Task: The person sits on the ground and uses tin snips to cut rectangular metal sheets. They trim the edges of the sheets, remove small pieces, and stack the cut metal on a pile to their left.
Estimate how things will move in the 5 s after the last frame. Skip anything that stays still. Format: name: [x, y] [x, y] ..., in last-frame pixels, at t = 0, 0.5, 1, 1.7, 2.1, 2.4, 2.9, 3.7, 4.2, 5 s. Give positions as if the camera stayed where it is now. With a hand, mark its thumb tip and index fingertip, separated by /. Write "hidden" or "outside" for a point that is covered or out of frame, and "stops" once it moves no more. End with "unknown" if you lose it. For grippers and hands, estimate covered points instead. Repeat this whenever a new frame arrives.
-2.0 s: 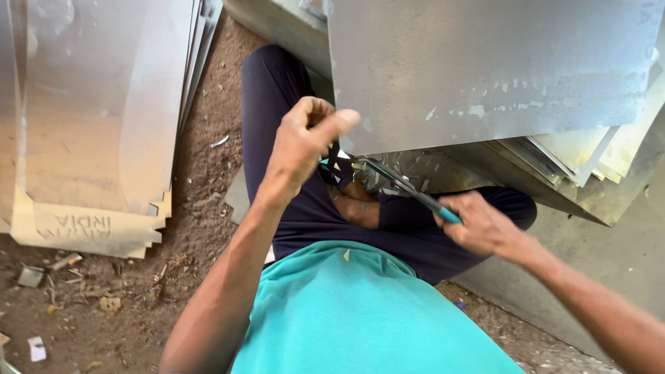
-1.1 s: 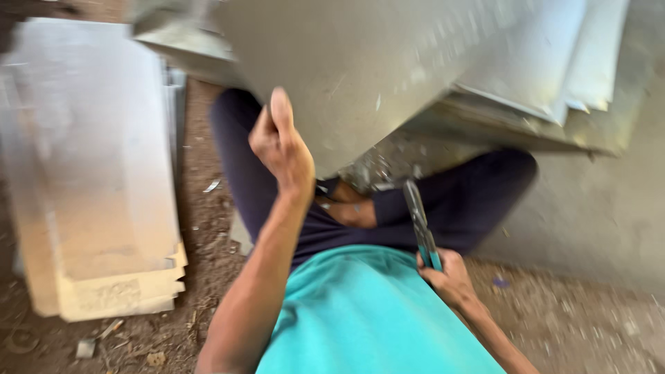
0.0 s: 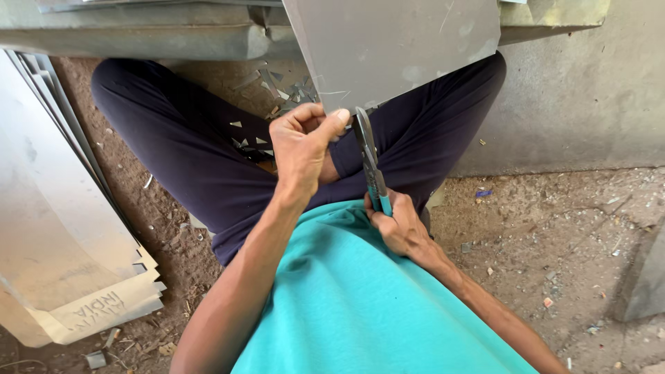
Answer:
tin snips with teal handles: [372, 166] [420, 178] [418, 156] [373, 157] [352, 148] [354, 149] [349, 145] [351, 145] [400, 156] [407, 131]
metal sheet with white blotches: [390, 42] [312, 16] [296, 24] [319, 28] [314, 28] [317, 31] [318, 30] [307, 21] outside [270, 16]
left hand: [342, 112]/[340, 113] [390, 92]/[391, 106] [416, 96]/[415, 94] [299, 118]/[294, 114] [290, 115]/[292, 112] [293, 117]/[295, 115] [297, 120]/[298, 121] [272, 115]/[258, 100] [380, 71]/[376, 65] [414, 83]/[410, 78]
right hand: [376, 215]/[371, 212] [402, 229]/[392, 211] [408, 209]/[400, 206] [389, 215]/[372, 192] [378, 203]/[353, 174] [385, 198]/[366, 182] [383, 194]/[363, 180] [386, 193]/[385, 195] [383, 202]/[368, 173] [388, 179]/[382, 179]

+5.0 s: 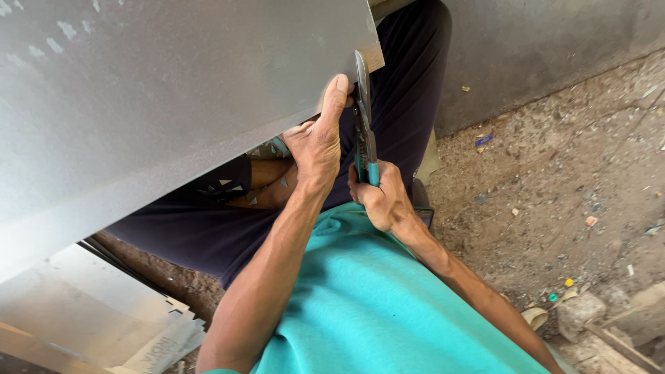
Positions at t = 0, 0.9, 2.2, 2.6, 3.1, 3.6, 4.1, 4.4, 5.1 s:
tin snips with teal handles: [365, 130] [348, 145] [350, 169] [345, 162] [327, 162] [320, 153] [329, 159] [247, 184] [242, 186]
metal sheet with white blotches: [166, 88] [152, 95] [161, 87] [140, 85] [131, 95] [69, 100] [51, 74] [66, 89] [81, 103]
left hand: [343, 87]/[339, 82] [309, 101]/[305, 102] [250, 153]/[247, 152] [257, 177]/[243, 157] [244, 175]/[233, 160] [179, 167]/[183, 155] [77, 202]/[98, 182] [131, 207]/[109, 183] [133, 207]/[123, 190]
right hand: [360, 187]/[355, 187] [361, 207]/[345, 185] [383, 206]/[370, 195] [386, 199]/[368, 188] [372, 190]/[358, 184] [374, 175]/[374, 173] [361, 199]/[356, 199] [292, 227]/[276, 215] [285, 218]/[287, 216]

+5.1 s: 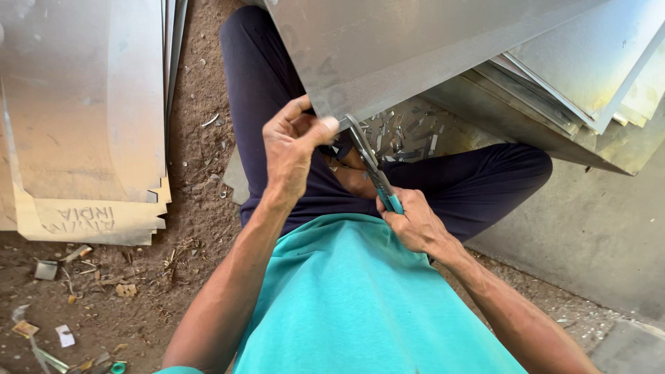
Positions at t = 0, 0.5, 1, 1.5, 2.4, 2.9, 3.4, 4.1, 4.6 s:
tin snips with teal handles: [373, 168] [433, 201] [436, 196] [421, 195] [446, 200] [449, 201] [400, 208] [388, 170] [416, 190]
metal sheet with white blotches: [400, 36] [391, 61] [380, 63] [364, 31] [395, 52] [404, 70] [338, 50] [390, 60] [380, 62]
left hand: [332, 121]/[326, 101] [451, 152]/[446, 148] [458, 155]/[453, 149] [441, 141]/[428, 141] [465, 155]/[461, 149] [476, 159]/[471, 152] [371, 108]/[364, 105] [351, 136]/[334, 99] [378, 152]/[377, 151]
right hand: [390, 216]/[387, 215] [413, 250]/[404, 218] [419, 240]/[410, 217] [425, 233]/[428, 227] [414, 237]/[408, 220] [423, 238]/[418, 233] [414, 260]/[398, 236] [412, 225]/[392, 203] [431, 233]/[426, 225]

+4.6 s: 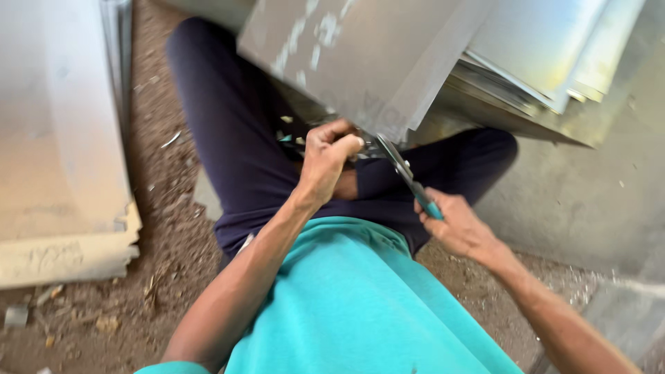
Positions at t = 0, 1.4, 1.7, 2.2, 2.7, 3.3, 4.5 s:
tin snips with teal handles: [408, 179] [387, 181] [417, 182] [252, 151] [276, 169] [372, 163] [356, 122]
metal sheet with white blotches: [364, 52] outside outside [96, 63] outside stops
plain shiny metal sheet: [535, 42] [535, 42] [535, 42] [535, 42] [535, 42] outside outside
left hand: [367, 143]/[366, 142] [396, 159]/[387, 143] [352, 83]/[355, 85] outside/[24, 275] outside outside [260, 48]/[258, 43]
right hand: [426, 221]/[421, 213] [401, 229]/[396, 223] [409, 220]/[400, 210] [285, 195]/[273, 193] [305, 211]/[300, 207] [376, 205]/[373, 200] [404, 153]/[398, 153]

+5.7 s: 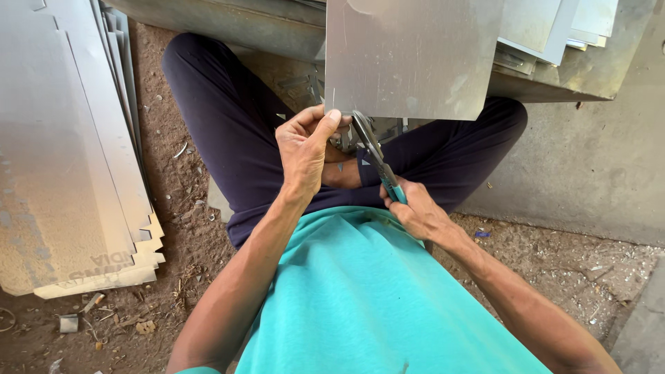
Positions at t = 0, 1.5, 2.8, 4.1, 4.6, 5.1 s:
tin snips with teal handles: [379, 161] [440, 175] [389, 153] [434, 173] [425, 182] [414, 169]
plain shiny metal sheet: [410, 52] [354, 33] [403, 51] [371, 2] outside outside
left hand: [337, 117]/[342, 112] [463, 105]/[464, 108] [347, 120]/[353, 91] [459, 131]/[458, 134] [427, 124]/[422, 118] [430, 93]/[425, 92]
right hand: [396, 206]/[387, 199] [418, 224]/[410, 214] [409, 201]/[403, 196] [403, 211]/[398, 206] [418, 221]/[414, 219] [411, 221]/[408, 219]

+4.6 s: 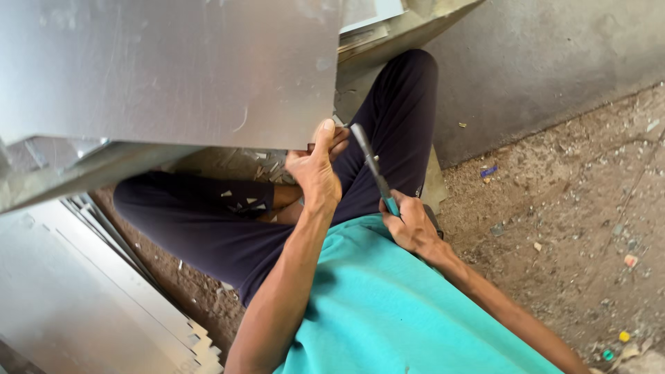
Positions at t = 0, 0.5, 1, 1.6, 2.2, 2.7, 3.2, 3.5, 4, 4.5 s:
tin snips with teal handles: [375, 171] [359, 166] [308, 181] [293, 183] [315, 182] [358, 169] [354, 169] [353, 165] [349, 156] [336, 158]
plain shiny metal sheet: [177, 68] [176, 72] [268, 53] [265, 61] [235, 96] [249, 110] [250, 121] [253, 121] [229, 124] [187, 109]
left hand: [330, 128]/[326, 125] [303, 107]/[310, 103] [208, 171]/[216, 165] [220, 168]/[229, 164] [182, 147]/[210, 171] [314, 129]/[322, 126] [316, 130]/[321, 127] [318, 131]/[321, 126] [279, 144]/[281, 140] [225, 150]/[202, 140]
right hand: [386, 212]/[384, 210] [380, 215]/[379, 213] [337, 228]/[324, 216] [316, 229]/[309, 215] [343, 215]/[342, 211] [359, 221]/[345, 200] [358, 219]/[344, 195] [351, 213]/[349, 211] [364, 190]/[364, 185] [366, 195]/[358, 189]

